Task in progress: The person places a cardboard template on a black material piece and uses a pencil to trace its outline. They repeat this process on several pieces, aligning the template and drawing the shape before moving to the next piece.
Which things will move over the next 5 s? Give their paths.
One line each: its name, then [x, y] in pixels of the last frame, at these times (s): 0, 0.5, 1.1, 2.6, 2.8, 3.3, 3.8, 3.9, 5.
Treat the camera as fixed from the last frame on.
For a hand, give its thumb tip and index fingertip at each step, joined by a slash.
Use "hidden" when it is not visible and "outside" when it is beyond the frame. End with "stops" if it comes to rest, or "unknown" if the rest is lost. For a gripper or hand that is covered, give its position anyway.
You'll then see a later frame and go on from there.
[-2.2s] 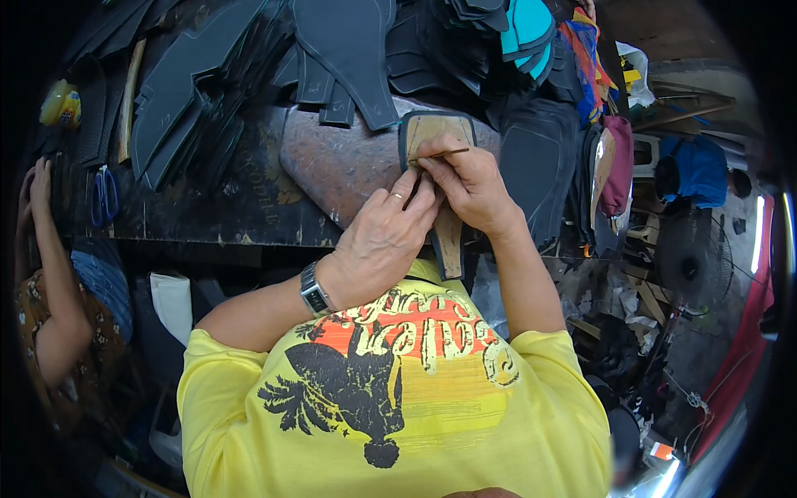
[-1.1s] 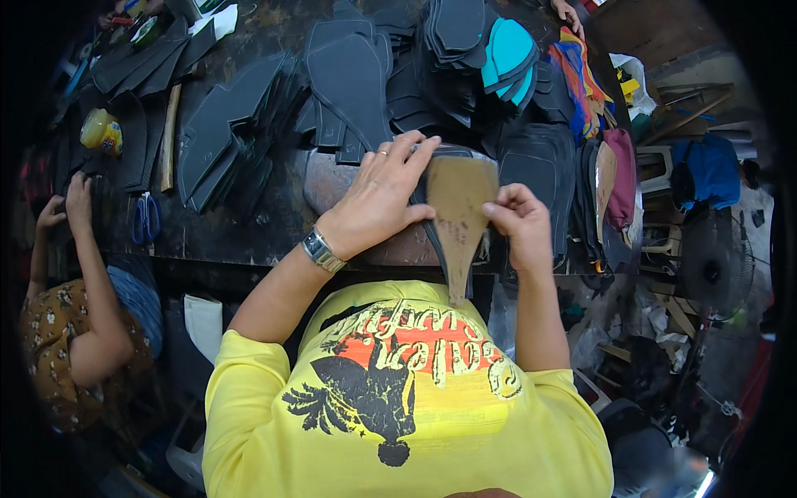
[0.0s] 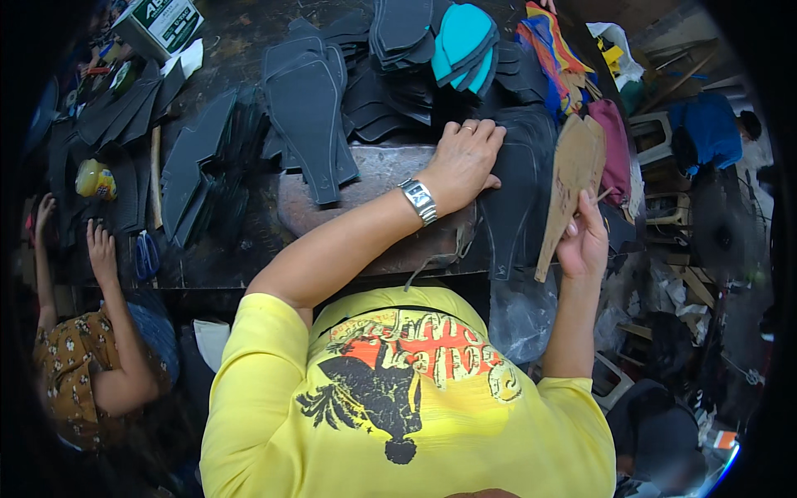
brown cardboard template: [572, 183] [573, 191] [423, 218] [419, 208] stops
thin brown pencil: [600, 197] [610, 200] hidden hidden hidden [451, 190] [442, 196] [443, 196] [478, 166]
black tapered material piece: [509, 189] [494, 191] [398, 222] [413, 206] stops
left hand: [493, 180]/[503, 133] [468, 142]/[462, 131] [379, 230]/[374, 202] [398, 241]/[389, 188] [401, 232]/[397, 184] [386, 208]/[395, 179] [417, 243]/[404, 178] [417, 242]/[406, 176] [420, 248]/[426, 194]
right hand: [585, 195]/[580, 178] [584, 201]/[582, 177] [449, 210]/[452, 174] [444, 204]/[442, 171] [441, 203]/[440, 169] [444, 219]/[443, 179] [440, 217]/[439, 179] [440, 218]/[438, 179] [464, 170]/[462, 164]

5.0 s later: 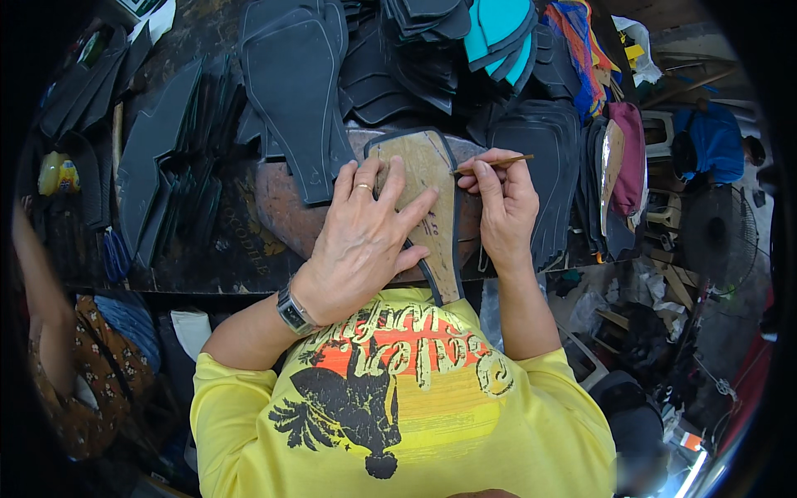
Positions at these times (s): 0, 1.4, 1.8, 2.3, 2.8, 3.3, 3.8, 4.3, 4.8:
brown cardboard template: [427, 202] [429, 202] [430, 202] [429, 211] [428, 206] [431, 203] [432, 202] [432, 196] [510, 167]
thin brown pencil: [494, 163] [490, 128] [490, 123] [413, 143] [428, 145] [444, 132] [439, 143] [452, 201] [515, 205]
left hand: [421, 249]/[433, 190] [423, 247]/[438, 189] [425, 245]/[436, 189] [426, 250]/[427, 209] [428, 244]/[429, 204] [427, 244]/[428, 199] [424, 242]/[428, 205] [408, 206]/[400, 136] [390, 178]/[397, 156]
right hand: [478, 165]/[476, 157] [473, 126]/[466, 125] [462, 122]/[454, 123] [405, 141]/[401, 135] [410, 147]/[405, 145] [412, 149]/[407, 148] [421, 157]/[414, 154] [429, 228]/[466, 196] [525, 191]/[535, 187]

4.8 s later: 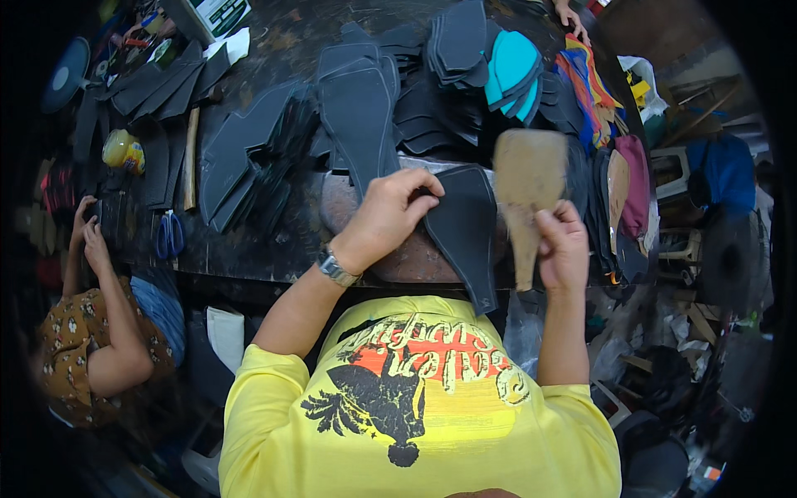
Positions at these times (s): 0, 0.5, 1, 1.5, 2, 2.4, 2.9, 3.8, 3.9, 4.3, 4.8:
brown cardboard template: [527, 193] [623, 200] [613, 209] [546, 222] [457, 238] stops
thin brown pencil: [532, 226] [584, 229] [631, 233] [586, 222] [477, 249] [472, 247] [472, 250] [468, 254] [467, 254] [468, 254] [472, 247]
black tapered material piece: [464, 224] [380, 99] stops
black tapered material piece: [543, 198] [543, 198] [536, 213] [463, 229] [444, 236] [450, 235] stops
left hand: [429, 197]/[435, 180] [479, 158]/[485, 139] [512, 182]/[512, 164] [439, 170]/[435, 161] [420, 246]/[426, 216] [422, 248]/[426, 215] [423, 248]/[425, 215] [425, 234]/[433, 211] stops
right hand: [539, 212]/[548, 209] [626, 219]/[630, 215] [617, 227]/[621, 224] [562, 235]/[564, 208] [469, 253]/[470, 218] [465, 254]/[466, 217] stops

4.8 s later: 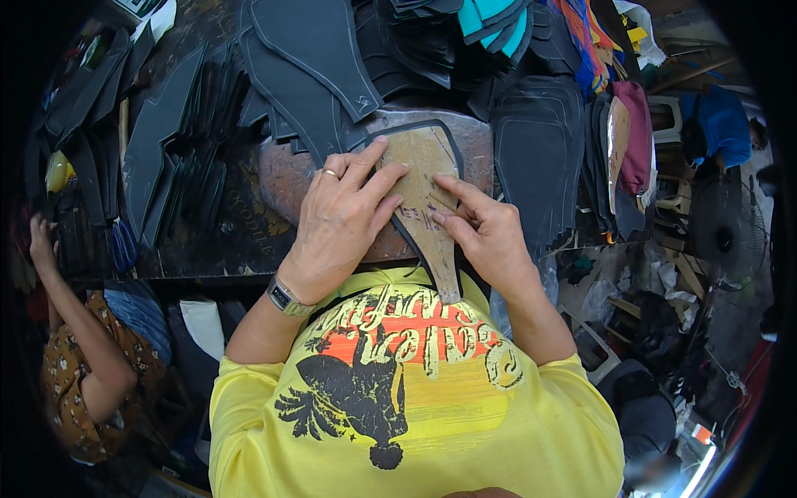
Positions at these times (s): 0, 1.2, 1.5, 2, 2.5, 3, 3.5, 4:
thin brown pencil: [450, 208] [530, 170] [499, 163] [471, 170] [464, 147] [460, 128] [471, 116] [424, 126]
left hand: [392, 200]/[400, 166] [406, 225]/[402, 169] [405, 227]/[407, 166] [410, 224]/[414, 166] stops
right hand: [439, 218]/[437, 174] [521, 169]/[502, 156] [486, 165]/[480, 155] [464, 172]/[459, 160] [455, 145]/[454, 137] [443, 128]/[438, 121] [444, 121]/[436, 114] [405, 133]/[398, 127]

